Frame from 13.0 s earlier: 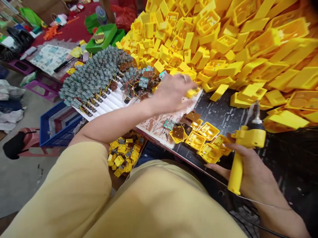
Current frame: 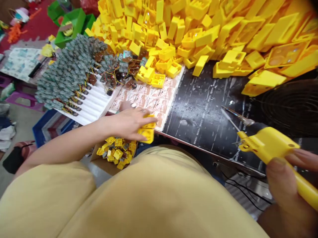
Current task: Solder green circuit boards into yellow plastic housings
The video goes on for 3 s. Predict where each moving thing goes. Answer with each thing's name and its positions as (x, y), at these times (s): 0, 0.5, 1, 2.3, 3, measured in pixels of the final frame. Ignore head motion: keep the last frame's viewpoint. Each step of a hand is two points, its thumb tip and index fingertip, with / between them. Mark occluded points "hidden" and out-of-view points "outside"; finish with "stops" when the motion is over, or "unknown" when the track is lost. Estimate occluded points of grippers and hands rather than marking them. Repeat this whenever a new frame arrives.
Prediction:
yellow soldering gun: hidden hidden (258, 115) hidden (217, 108)
yellow plastic housing: (158, 81) (161, 78) (202, 124) stops
yellow plastic housing: hidden hidden (157, 63) (155, 69) (173, 115)
left hand: (144, 139)/(155, 121) (165, 85)/(160, 67) (177, 121)/(191, 108) (153, 76)/(157, 69) (166, 100)/(167, 92)

